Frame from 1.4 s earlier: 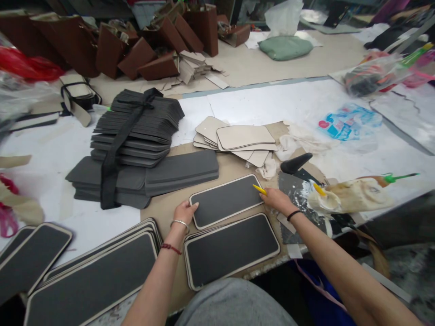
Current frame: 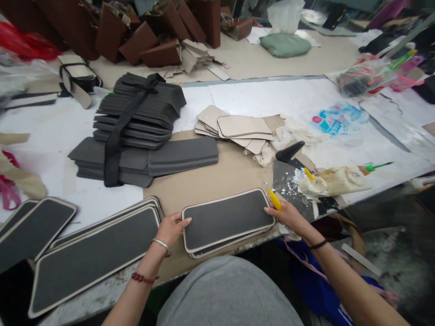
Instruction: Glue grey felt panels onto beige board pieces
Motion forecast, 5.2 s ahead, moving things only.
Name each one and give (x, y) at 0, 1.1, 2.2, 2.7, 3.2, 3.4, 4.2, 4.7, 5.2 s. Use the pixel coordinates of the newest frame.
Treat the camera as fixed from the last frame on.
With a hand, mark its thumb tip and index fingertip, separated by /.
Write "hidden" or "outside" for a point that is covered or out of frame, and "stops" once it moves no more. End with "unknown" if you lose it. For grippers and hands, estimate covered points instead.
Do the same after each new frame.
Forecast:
yellow glue brush: (275, 199) (230, 136) (230, 137) (238, 181) (218, 179) (215, 172) (241, 158) (258, 160) (257, 159)
beige board piece: hidden hidden hidden (200, 151) (210, 177) (204, 181) (178, 150) (226, 176) (227, 181)
beige board piece: (245, 126) (244, 124) (244, 127) (230, 156) (239, 168) (240, 166) hidden hidden hidden
left hand: (194, 219)/(189, 222) (171, 172)/(170, 161) (206, 162)/(204, 160) (198, 151)/(199, 152) (197, 180)/(194, 177) (187, 187)/(185, 183) (158, 157)/(152, 147) (194, 187)/(190, 184) (191, 188)/(191, 193)
right hand: (266, 208)/(273, 211) (230, 144)/(234, 135) (237, 137)/(237, 139) (238, 175)/(231, 173) (224, 179)/(224, 179) (222, 171)/(222, 172) (231, 151)/(236, 164) (252, 167)/(256, 167) (255, 163)/(259, 165)

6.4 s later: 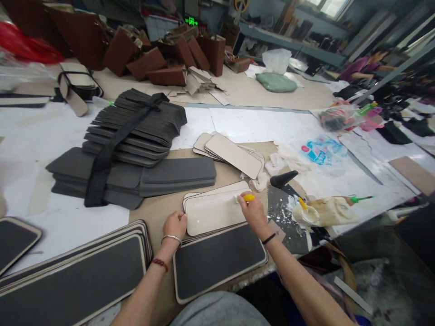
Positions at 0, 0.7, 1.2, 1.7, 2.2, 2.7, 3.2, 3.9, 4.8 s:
yellow glue brush: (246, 197) (300, 208) (333, 213) (323, 214) (340, 226) (225, 205) (267, 197) (214, 207) (210, 216)
right hand: (239, 196)/(240, 198) (292, 203)/(289, 204) (328, 214)/(327, 214) (315, 221)/(313, 219) (331, 217)/(335, 230) (222, 202)/(224, 203) (261, 195)/(262, 196) (211, 205)/(210, 207) (209, 212)/(210, 214)

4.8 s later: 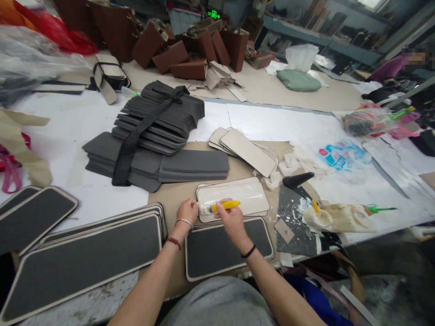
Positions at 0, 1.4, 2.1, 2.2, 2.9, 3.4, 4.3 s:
yellow glue brush: (222, 206) (257, 201) (229, 204) (223, 204) (279, 206) (280, 186) (226, 155)
left hand: (197, 204)/(197, 210) (197, 204)/(197, 210) (197, 204)/(198, 209) (197, 205)/(198, 209) (197, 205)/(197, 210) (197, 205)/(198, 209) (190, 184)/(184, 170)
right hand: (222, 202)/(221, 204) (252, 200)/(249, 198) (223, 201)/(223, 203) (224, 200)/(223, 203) (276, 202)/(277, 205) (273, 182)/(274, 185) (223, 165)/(230, 162)

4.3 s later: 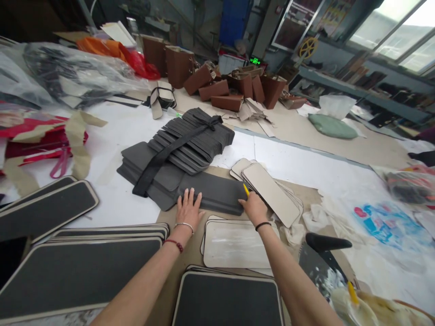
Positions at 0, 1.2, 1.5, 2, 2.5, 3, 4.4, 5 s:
yellow glue brush: (246, 190) (307, 236) (289, 251) (284, 243) (284, 243) (283, 243) (291, 245) (294, 246)
grey felt panel: (213, 191) (242, 220) (243, 247) (241, 242) (242, 243) stops
left hand: (202, 212)/(200, 195) (198, 208)/(199, 206) (206, 245)/(204, 251) (207, 242)/(207, 248) (208, 241)/(208, 247) (207, 241)/(206, 247) (213, 239)/(206, 246) (216, 239)/(205, 246)
right hand: (241, 200)/(249, 199) (292, 241)/(298, 253) (284, 258)/(286, 262) (279, 251)/(282, 253) (279, 254)/(281, 255) (278, 253)/(282, 256) (281, 253)/(284, 258) (283, 253)/(287, 257)

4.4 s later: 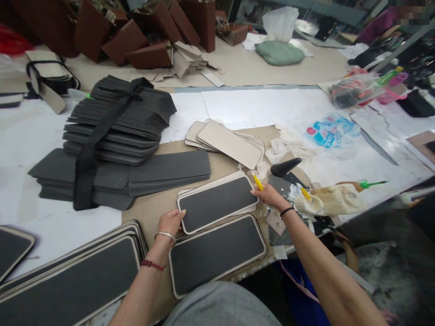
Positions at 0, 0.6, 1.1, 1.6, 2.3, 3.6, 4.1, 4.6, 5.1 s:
yellow glue brush: (258, 182) (260, 182) (276, 196) (281, 234) (278, 240) (348, 203) (322, 206) (335, 209) (201, 197)
beige board piece: (218, 203) (220, 201) (219, 214) (220, 250) (219, 258) hidden hidden hidden hidden
grey felt panel: (218, 203) (220, 201) (219, 211) (220, 244) (219, 252) stops
left hand: (187, 210)/(182, 219) (187, 209)/(180, 219) (177, 223)/(171, 232) (173, 260)/(166, 271) (175, 270)/(168, 281) unknown
right hand: (252, 192)/(255, 195) (252, 191)/(256, 193) (263, 205)/(267, 206) (267, 243)/(268, 241) (265, 247)/(268, 247) (344, 197)/(334, 200) (312, 207)/(312, 209) (326, 202)/(322, 209) (195, 195)/(198, 197)

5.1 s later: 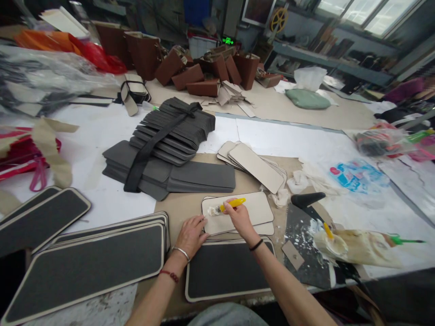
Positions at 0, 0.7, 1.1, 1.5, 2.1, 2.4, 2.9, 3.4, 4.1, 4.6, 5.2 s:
yellow glue brush: (228, 206) (280, 202) (270, 199) (237, 207) (227, 200) (239, 199) (236, 210) (227, 222) (288, 214) (278, 200) (267, 202)
right hand: (225, 202)/(225, 205) (275, 200)/(275, 201) (265, 198)/(265, 199) (234, 206)/(231, 207) (222, 197)/(222, 199) (237, 195)/(236, 199) (233, 206)/(232, 208) (224, 218)/(223, 220) (282, 210)/(280, 212) (276, 197)/(272, 199) (264, 199)/(260, 201)

